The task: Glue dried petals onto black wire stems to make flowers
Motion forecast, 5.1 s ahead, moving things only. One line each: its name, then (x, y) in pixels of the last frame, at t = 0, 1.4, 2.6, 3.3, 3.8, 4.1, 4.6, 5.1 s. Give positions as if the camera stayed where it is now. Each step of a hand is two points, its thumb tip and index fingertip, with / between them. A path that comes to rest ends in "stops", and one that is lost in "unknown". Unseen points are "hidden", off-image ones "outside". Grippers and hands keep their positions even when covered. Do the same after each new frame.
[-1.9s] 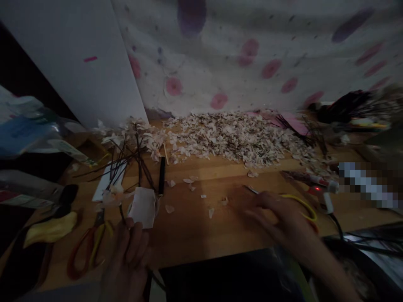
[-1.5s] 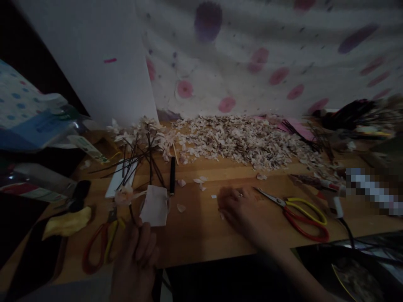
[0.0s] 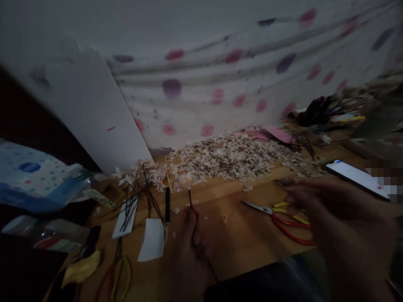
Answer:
pale petal flower on black wire stem: (191, 204) (257, 205) (247, 207) (250, 207) (249, 208) (251, 209) (246, 207) (253, 207)
pale dried petal: (283, 190) (263, 183) hidden hidden hidden hidden hidden hidden
left hand: (196, 207)/(198, 210) (266, 214)/(267, 220) (243, 215)/(253, 218) (254, 218)/(254, 220) (255, 215)/(250, 223) (256, 214)/(255, 227) (253, 212)/(248, 223) (265, 215)/(257, 229)
right hand: (290, 193)/(290, 184) (270, 184)/(275, 182) (269, 183)/(282, 177) (268, 182)/(265, 188) (272, 187)/(268, 194) (273, 187)/(269, 193) (291, 192)/(300, 184) (268, 201)/(264, 198)

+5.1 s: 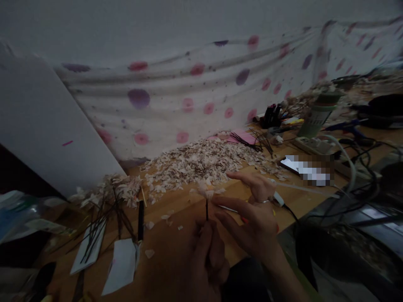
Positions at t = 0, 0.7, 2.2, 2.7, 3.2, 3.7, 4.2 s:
pale petal flower on black wire stem: (207, 212) (209, 209) (188, 203) (210, 208) (206, 205) (200, 204) (194, 204)
left hand: (213, 220)/(214, 233) (214, 216)/(214, 233) (195, 210)/(195, 214) (212, 220)/(220, 227) (203, 205)/(210, 206) (193, 208)/(197, 199) (196, 209)/(204, 213)
right hand: (219, 205)/(214, 203) (220, 203)/(214, 196) (279, 198)/(279, 198) (213, 203)/(209, 207) (262, 186)/(247, 210) (211, 209)/(211, 202) unknown

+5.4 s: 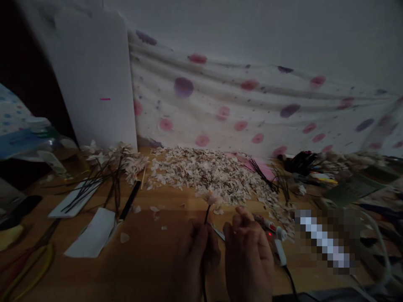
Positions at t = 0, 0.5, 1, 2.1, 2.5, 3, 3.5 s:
pale petal flower on black wire stem: (206, 219) (190, 212) (174, 208) (182, 219) (173, 218) (192, 221) (195, 222)
left hand: (209, 224)/(209, 238) (185, 216)/(194, 217) (180, 213)/(182, 218) (209, 226)/(204, 232) (201, 224)/(192, 232) (216, 238)/(213, 249) (221, 236)/(220, 239)
right hand: (249, 227)/(237, 239) (272, 225)/(270, 235) (259, 227)/(240, 222) (243, 226)/(212, 228) (256, 229)/(258, 220) (209, 249)/(206, 236) (229, 230)/(227, 231)

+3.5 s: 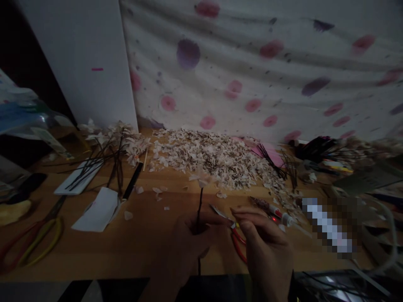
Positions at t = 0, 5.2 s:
white and red hot glue gun: (273, 211) (263, 264)
right hand: (236, 216)/(234, 219) (234, 259)/(237, 247)

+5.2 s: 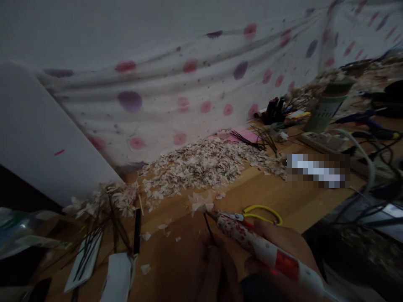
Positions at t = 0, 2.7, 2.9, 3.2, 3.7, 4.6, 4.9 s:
pale petal flower on black wire stem: hidden (75, 300) outside outside (83, 299) (201, 231) (210, 224)
white and red hot glue gun: (258, 245) (267, 183) stops
pale dried petal: (162, 226) (162, 226) (162, 226) (161, 221) (159, 212) (218, 210) (211, 205)

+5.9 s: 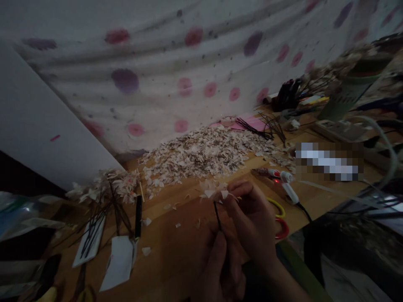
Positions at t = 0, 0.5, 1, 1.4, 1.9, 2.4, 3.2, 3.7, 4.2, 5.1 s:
pale petal flower on black wire stem: (218, 217) (216, 219) (215, 219) (216, 219) (213, 220) (208, 218) (191, 209) (196, 215) (187, 228) (194, 236)
left hand: (223, 229)/(233, 235) (224, 232)/(229, 233) (222, 230)/(230, 237) (223, 233)/(227, 237) (221, 233)/(228, 238) (216, 229)/(222, 233) (210, 215)/(207, 214) (216, 224)/(216, 229) (220, 237)/(213, 242) (216, 246)/(217, 241)
right hand: (224, 192)/(229, 199) (224, 198)/(226, 200) (223, 198)/(225, 200) (223, 199)/(227, 200) (227, 196)/(232, 199) (230, 195)/(233, 191) (218, 212)/(231, 221) (216, 226)/(226, 236) (208, 290)/(202, 275) outside/(225, 295)

